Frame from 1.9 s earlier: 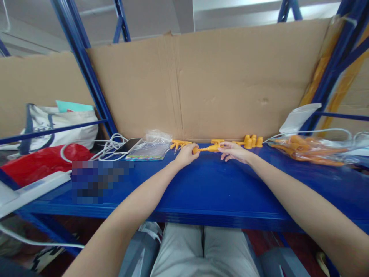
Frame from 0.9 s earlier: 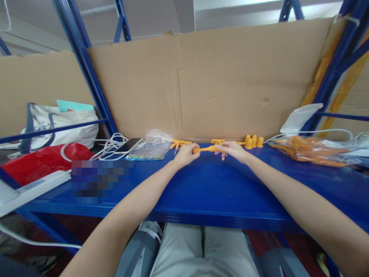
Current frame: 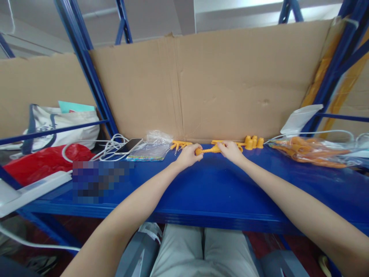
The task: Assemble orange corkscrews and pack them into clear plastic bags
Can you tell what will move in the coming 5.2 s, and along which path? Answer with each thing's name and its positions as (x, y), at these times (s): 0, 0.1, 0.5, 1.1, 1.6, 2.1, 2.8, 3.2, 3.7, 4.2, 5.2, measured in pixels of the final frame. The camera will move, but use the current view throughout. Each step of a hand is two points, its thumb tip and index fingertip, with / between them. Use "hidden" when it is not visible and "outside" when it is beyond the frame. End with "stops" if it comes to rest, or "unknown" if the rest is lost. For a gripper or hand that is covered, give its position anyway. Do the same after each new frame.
orange corkscrew: (210, 150) (211, 150) (210, 151) (212, 152) (212, 152) (213, 150) (213, 152) (211, 151) (213, 152) (209, 148) (236, 144)
right hand: (217, 142)/(221, 151) (216, 142)/(220, 151) (214, 153)/(215, 150) (217, 153)/(218, 154) (217, 151)/(218, 151) (218, 151)/(219, 151) (216, 153)/(218, 154) (217, 151)/(217, 149) (217, 153)/(217, 152) (216, 152)/(213, 147) (232, 146)/(232, 142)

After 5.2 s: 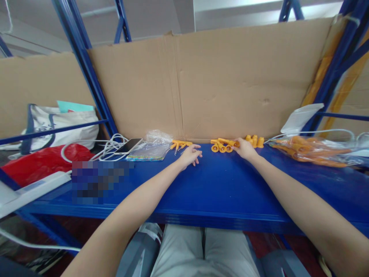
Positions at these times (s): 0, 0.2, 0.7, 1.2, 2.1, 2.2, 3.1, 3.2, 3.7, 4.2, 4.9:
orange corkscrew: (236, 144) (235, 144) (233, 144) (234, 144) (234, 144) (234, 144) (234, 144) (234, 144) (236, 143) (217, 132) (223, 144)
clear plastic bag: hidden hidden hidden hidden (155, 145) (157, 140) (209, 151) (209, 151) (206, 149) stops
left hand: (201, 152)/(201, 147) (201, 154)/(203, 151) (196, 152)/(199, 154) (166, 150)/(160, 146) (164, 147)/(161, 146) (165, 145)/(165, 144) (193, 160)/(194, 163) (193, 160)/(194, 163) (192, 159)/(195, 162) stops
right hand: (233, 146)/(232, 142) (232, 145)/(234, 143) (231, 146)/(232, 142) (231, 148)/(232, 143) (231, 150)/(231, 144) (231, 150)/(231, 145) (233, 150)/(230, 146) (233, 150)/(231, 146) (236, 142)/(235, 140) (224, 130)/(224, 126) (231, 136)/(229, 136)

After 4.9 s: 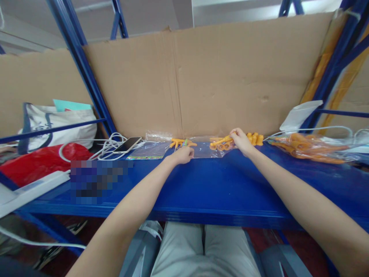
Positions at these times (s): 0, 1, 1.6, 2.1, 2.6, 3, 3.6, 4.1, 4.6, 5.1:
orange corkscrew: (222, 142) (229, 143) (227, 144) (225, 142) (223, 143) (219, 144) (211, 148) (208, 151) (205, 151) (203, 149)
clear plastic bag: (204, 148) (203, 148) (200, 147) (197, 144) (203, 140) (207, 143) (209, 146) (218, 151) stops
left hand: (190, 157)/(191, 159) (189, 157)/(190, 159) (209, 154)/(218, 148) (214, 145)/(216, 148) (216, 142)/(221, 143) (213, 140)/(220, 136) (188, 146)/(191, 145) (197, 150)/(199, 146) (193, 150)/(196, 146) (189, 150)/(194, 146)
right hand: (230, 134)/(228, 133) (233, 134)/(234, 134) (232, 136)/(233, 134) (230, 134)/(232, 133) (219, 140)/(225, 138) (219, 144)/(221, 141) (218, 148)/(219, 144) (216, 149)/(214, 146) (216, 151)/(213, 147) (214, 147)/(213, 149)

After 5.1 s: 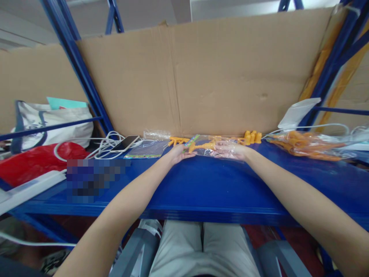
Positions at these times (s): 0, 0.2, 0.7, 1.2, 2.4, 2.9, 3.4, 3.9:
orange corkscrew: (201, 147) (200, 148) (199, 151) (198, 155) (187, 155) stops
clear plastic bag: (213, 148) (213, 150) (212, 150) (209, 151) (200, 148) stops
left hand: (188, 148)/(192, 145) (188, 149)/(192, 145) (187, 148)/(191, 145) (191, 146)/(194, 145) (181, 148)/(182, 145) stops
right hand: (213, 145)/(211, 147) (213, 148)/(211, 148) (212, 154)/(211, 150) (212, 156)/(209, 152) (233, 145)/(233, 141) (239, 143)/(243, 139) unknown

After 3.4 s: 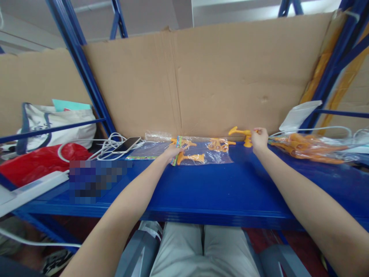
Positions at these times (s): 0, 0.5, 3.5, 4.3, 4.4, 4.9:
orange corkscrew: (191, 158) (190, 158) (190, 151) (184, 152) (185, 153) (187, 158)
clear plastic bag: (204, 152) (204, 151) (198, 145) (191, 147) (192, 148) (199, 153)
orange corkscrew: (233, 144) (231, 145) (189, 139) (183, 142) (184, 144) (189, 147)
orange corkscrew: (223, 145) (223, 145) (223, 145) (228, 142) (228, 141) (236, 141)
orange corkscrew: (214, 145) (214, 145) (214, 145) (219, 140) (220, 140) (227, 142)

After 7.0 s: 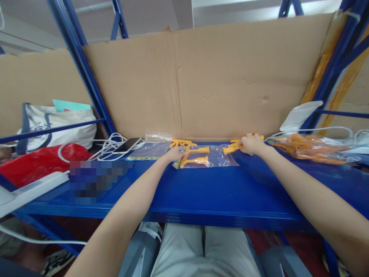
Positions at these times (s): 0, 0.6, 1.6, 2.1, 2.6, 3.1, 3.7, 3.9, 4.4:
orange corkscrew: (234, 147) (221, 150) (217, 153) (215, 155) (213, 154) (212, 147) stops
left hand: (186, 153)/(182, 154) (186, 152)/(184, 155) (185, 151)/(184, 154) (199, 150)/(196, 145) (200, 151)/(196, 145) (201, 150)/(194, 141) (204, 154)/(196, 140) (204, 155)/(196, 140) (204, 152)/(196, 142)
right hand: (240, 148)/(237, 148) (226, 153)/(224, 152) (221, 152)/(218, 149) (219, 153)/(219, 150) (220, 154)/(219, 151) (219, 147)/(218, 145) (217, 144)/(223, 143) stops

